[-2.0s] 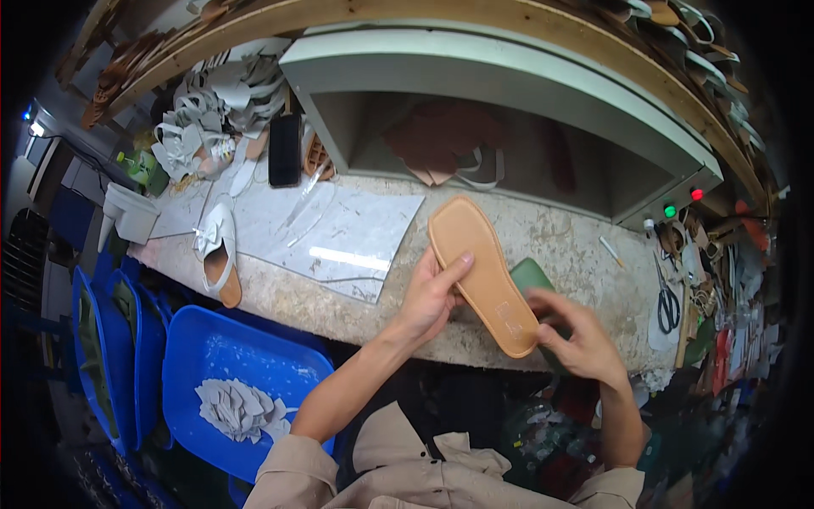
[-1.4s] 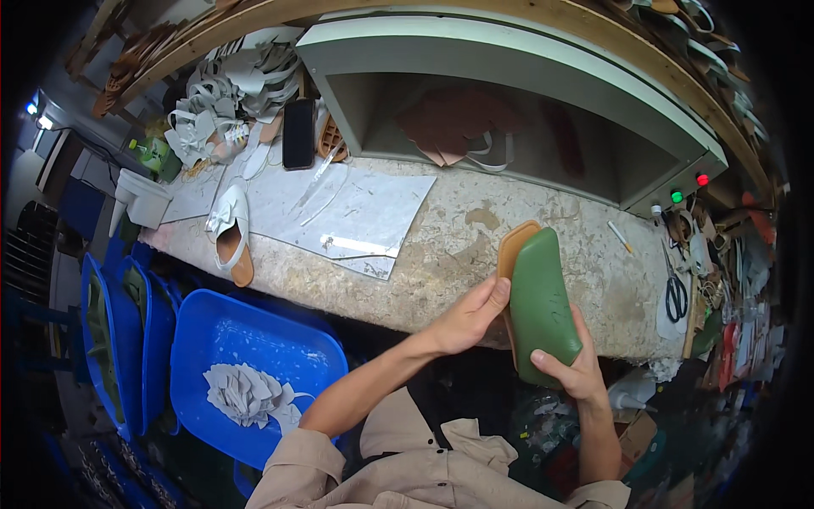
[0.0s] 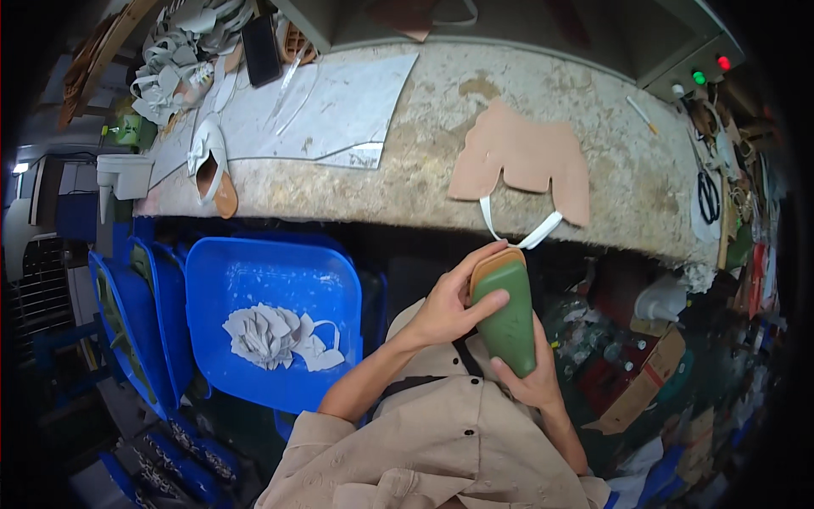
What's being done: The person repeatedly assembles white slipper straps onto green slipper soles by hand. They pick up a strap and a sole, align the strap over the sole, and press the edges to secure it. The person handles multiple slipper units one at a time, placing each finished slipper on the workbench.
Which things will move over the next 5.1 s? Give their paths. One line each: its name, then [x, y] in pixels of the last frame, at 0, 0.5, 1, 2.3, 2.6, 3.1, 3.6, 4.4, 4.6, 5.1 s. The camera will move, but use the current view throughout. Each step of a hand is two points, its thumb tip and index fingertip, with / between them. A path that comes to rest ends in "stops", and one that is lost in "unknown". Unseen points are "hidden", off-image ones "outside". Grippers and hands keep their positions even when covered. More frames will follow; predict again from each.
green shoe last: [505, 316] [495, 320] [494, 319] [509, 290] [506, 330] [509, 332] stops
tan slipper sole: [486, 270] [484, 278] [485, 277] [514, 275] [506, 278] [507, 281] [507, 284] [509, 290] [509, 289] [516, 289]
white slipper strap with bow: [521, 155] [521, 155] [521, 155] [532, 333] [503, 321] [504, 324] [506, 327] stops
left hand: [504, 299]/[500, 245] [496, 298]/[498, 271] [499, 301]/[502, 276] [509, 305]/[524, 276] [505, 312]/[523, 278] [508, 313]/[518, 288] [510, 319]/[516, 289] [510, 325]/[519, 295] stops
right hand: [498, 360]/[523, 304] [483, 356]/[513, 314] [480, 351]/[512, 312] [575, 320]/[578, 282] [531, 302]/[537, 276] [530, 306]/[534, 280] [539, 288]/[532, 284] [529, 294]/[524, 288] [529, 292]/[527, 285] [532, 308]/[534, 283]

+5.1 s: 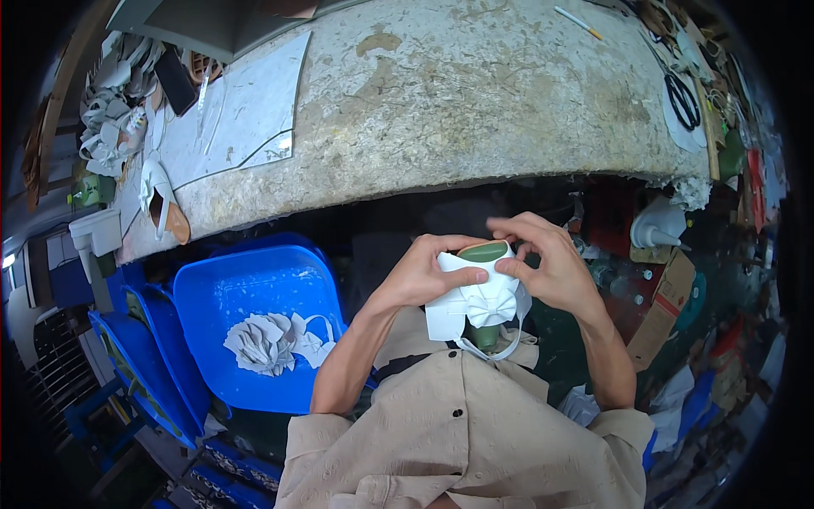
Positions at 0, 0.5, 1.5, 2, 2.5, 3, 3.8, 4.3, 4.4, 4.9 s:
green shoe last: [483, 295] [495, 300] [500, 304] [499, 304] [513, 314] [515, 323] [515, 318] [514, 326] [515, 325] [503, 318]
tan slipper sole: [477, 244] [500, 243] [509, 241] hidden hidden hidden hidden hidden hidden hidden
white slipper strap with bow: [481, 293] [487, 293] [491, 290] [495, 289] [516, 289] [526, 296] [522, 299] [522, 306] [523, 306] [511, 299]
left hand: [485, 282]/[488, 252] [472, 259]/[478, 258] [484, 248]/[490, 251] [499, 248]/[501, 252] [484, 298]/[489, 296] [493, 308]/[495, 307] [513, 314]/[517, 273] [510, 317]/[518, 279] [511, 318]/[520, 280] [506, 265]/[509, 253]
right hand: [496, 263]/[494, 233] [511, 270]/[507, 240] [518, 269]/[508, 242] [526, 272]/[495, 240] [553, 271]/[534, 245] [558, 282]/[547, 256] [560, 287]/[542, 263] [559, 298]/[534, 272] [559, 300]/[531, 274] [550, 283]/[516, 259]

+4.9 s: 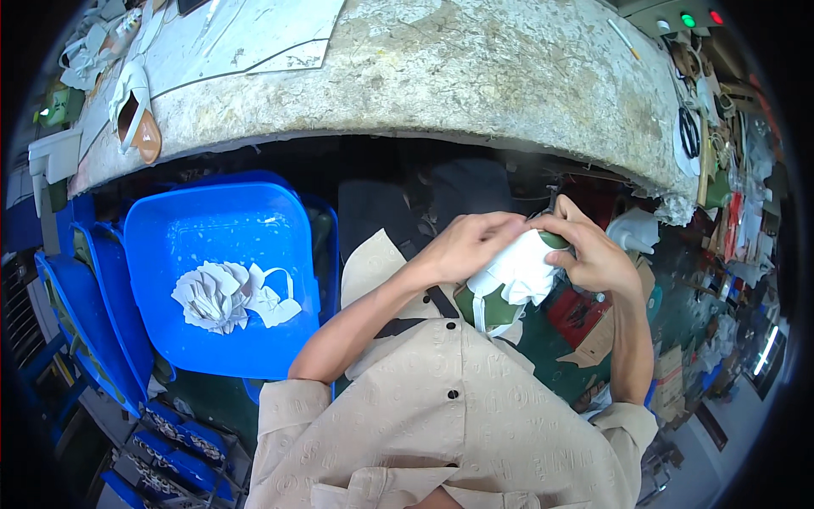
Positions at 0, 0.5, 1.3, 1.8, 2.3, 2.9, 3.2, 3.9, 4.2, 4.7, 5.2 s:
green shoe last: [506, 288] [426, 279] [400, 343] [395, 349] [409, 359] [401, 355] [405, 346] [408, 333] [410, 328] [411, 347] [403, 359]
tan slipper sole: hidden hidden hidden hidden [392, 345] [389, 331] [410, 320] [416, 307] [412, 301] [400, 320] [398, 340]
white slipper strap with bow: [516, 268] [434, 253] [379, 319] [387, 329] [408, 373] [415, 359] [433, 350] [438, 341] [434, 337] [412, 351] [408, 366]
left hand: [521, 233]/[515, 224] [420, 249]/[418, 214] [353, 309]/[363, 280] [371, 320]/[380, 298] [423, 361]/[430, 344] [421, 345]/[429, 327] [426, 347]/[443, 322] [418, 362]/[443, 312] [422, 353]/[435, 305] [416, 336]/[425, 313] [404, 354]/[414, 327]
right hand: [555, 259]/[529, 229] [486, 296]/[486, 268] [463, 350]/[463, 298] [463, 327]/[455, 323] [452, 352]/[455, 339] [462, 342]/[455, 331] [470, 336]/[468, 313] [464, 335]/[463, 311] [455, 333]/[455, 305] [447, 355]/[447, 322] [456, 377]/[454, 323]

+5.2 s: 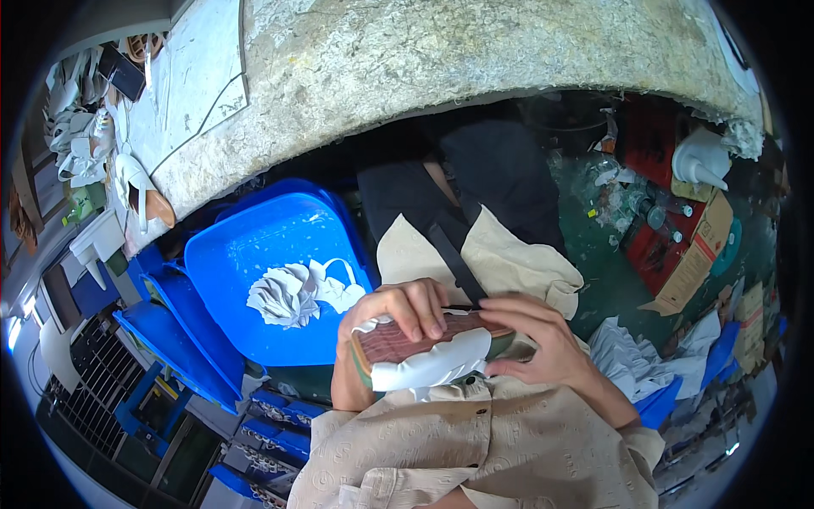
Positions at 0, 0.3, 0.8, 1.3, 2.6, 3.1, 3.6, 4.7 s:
green shoe last: [430, 356] [426, 367] [429, 367] [425, 245] [469, 203] outside stops
tan slipper sole: [420, 340] [419, 356] [424, 357] hidden [147, 163] stops
white slipper strap with bow: [430, 366] [435, 382] [441, 381] [399, 227] [128, 151] stops
left hand: [404, 369]/[416, 339] [407, 380]/[414, 357] [409, 377]/[416, 357] [351, 237]/[386, 187] [109, 143]/[96, 135] [284, 85]/[280, 57] [294, 81]/[285, 53] [265, 7]/outside
right hand: [485, 373]/[482, 315] [473, 382]/[450, 316] [476, 381]/[455, 321] [480, 286]/[476, 239] [525, 272]/[527, 174] unknown

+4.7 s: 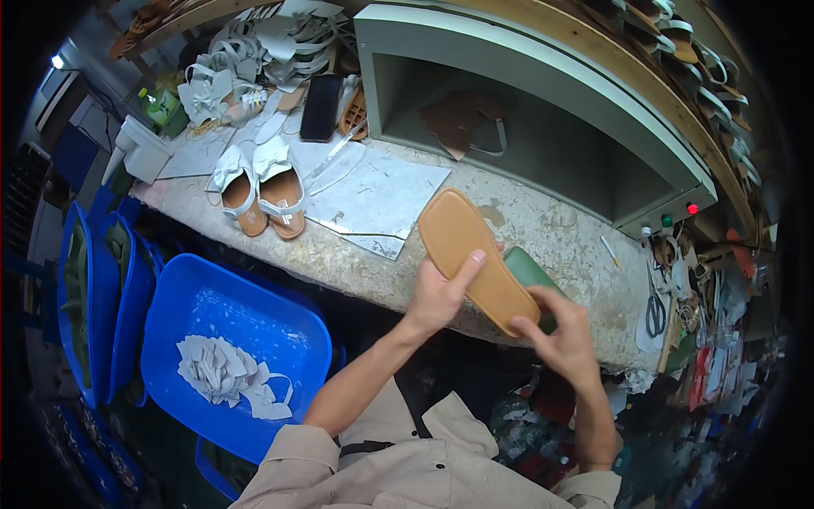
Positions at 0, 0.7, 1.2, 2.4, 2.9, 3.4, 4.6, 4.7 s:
green shoe last: [532, 277] [522, 312] [508, 353] [486, 413] [465, 405] stops
tan slipper sole: [477, 262] [497, 263] [502, 306] [473, 385] [460, 370] [463, 369] [478, 364] [480, 365]
white slipper strap with bow: [460, 122] [460, 122] [460, 122] [458, 112] [470, 185] [470, 185] [502, 155] [490, 148]
left hand: [480, 251]/[489, 239] [487, 261]/[521, 267] [524, 323]/[528, 286] [437, 146]/[449, 138] [470, 394]/[477, 358] [472, 387]/[478, 364] [478, 385]/[484, 365] [480, 385]/[486, 365]
right hand: [522, 318]/[537, 287] [513, 358]/[527, 309] [491, 390]/[514, 349] [475, 439]/[489, 405] [447, 436]/[479, 401] [446, 426]/[481, 399] [468, 175]/[461, 158] [505, 161]/[504, 147]

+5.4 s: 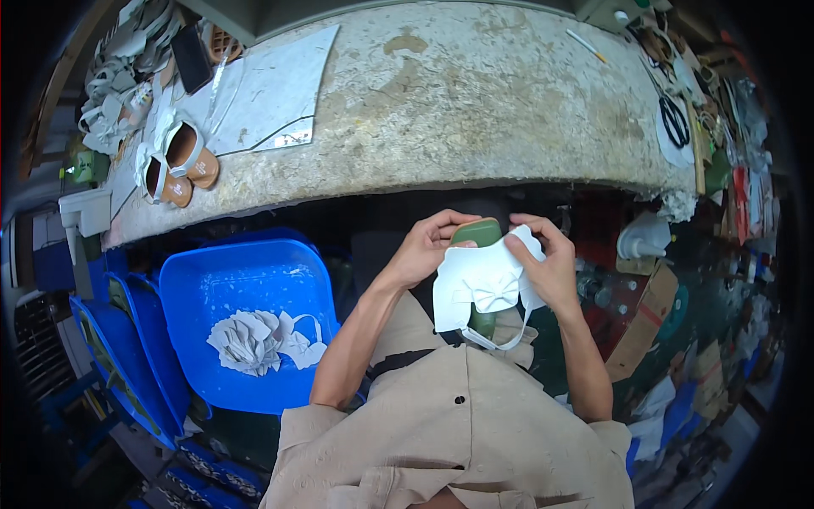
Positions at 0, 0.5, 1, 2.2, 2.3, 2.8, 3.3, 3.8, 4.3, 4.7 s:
green shoe last: [481, 282] [481, 284] [481, 282] [482, 287] [483, 287] [484, 289] [494, 292] [498, 292] [501, 294] [503, 297]
tan slipper sole: [468, 224] [472, 224] [471, 226] [472, 233] [472, 232] [478, 238] [494, 236] [508, 234] [512, 238] hidden
left hand: [474, 245]/[478, 222] [472, 253]/[479, 226] [479, 257]/[478, 227] [480, 259]/[478, 231] [481, 260]/[480, 234] [484, 266]/[484, 238] [494, 257]/[490, 235] [483, 239]/[487, 243] [493, 243]/[495, 248] [501, 248]/[502, 247]
right hand: [508, 237]/[518, 230] [498, 237]/[506, 232] [509, 229]/[503, 223] [504, 229]/[496, 229] [503, 230]/[495, 231] [506, 250]/[499, 233] [514, 259]/[504, 231] [520, 258]/[512, 235] [523, 263]/[509, 234] [537, 260]/[507, 233]

